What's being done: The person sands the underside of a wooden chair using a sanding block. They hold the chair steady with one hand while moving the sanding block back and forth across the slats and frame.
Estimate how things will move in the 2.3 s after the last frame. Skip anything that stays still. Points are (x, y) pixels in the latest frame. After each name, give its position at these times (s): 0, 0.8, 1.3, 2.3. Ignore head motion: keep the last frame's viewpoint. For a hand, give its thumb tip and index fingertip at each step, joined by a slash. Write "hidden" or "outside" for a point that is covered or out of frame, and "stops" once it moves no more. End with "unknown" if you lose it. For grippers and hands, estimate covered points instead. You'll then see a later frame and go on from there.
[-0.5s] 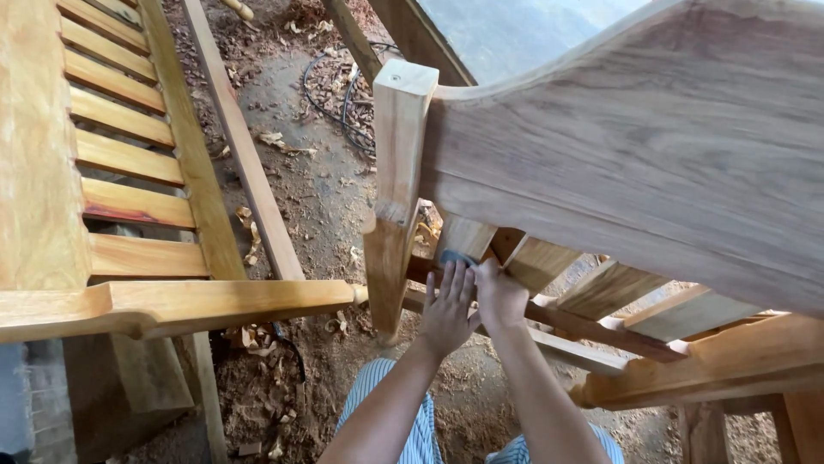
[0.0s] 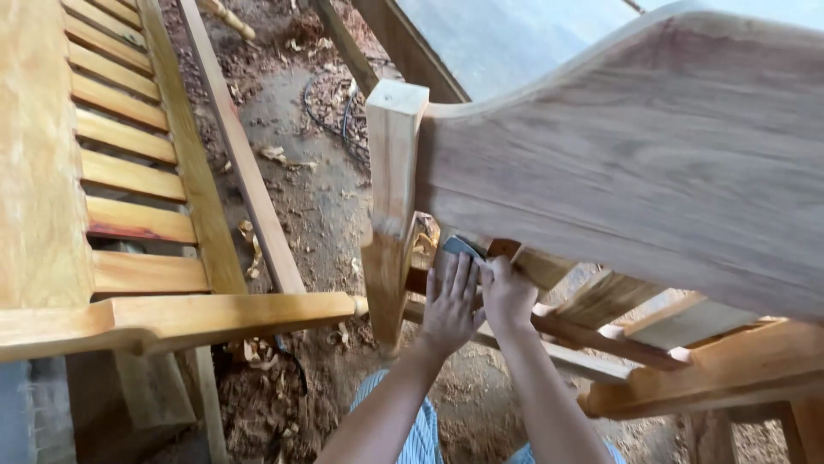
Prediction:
left hand: (489, 303)/(475, 263) (463, 303)/(468, 269) (463, 297)/(471, 263) (456, 263)/(449, 241)
right hand: (482, 259)/(490, 274) (475, 282)/(481, 280) (477, 263)/(489, 252) (484, 244)/(486, 240)

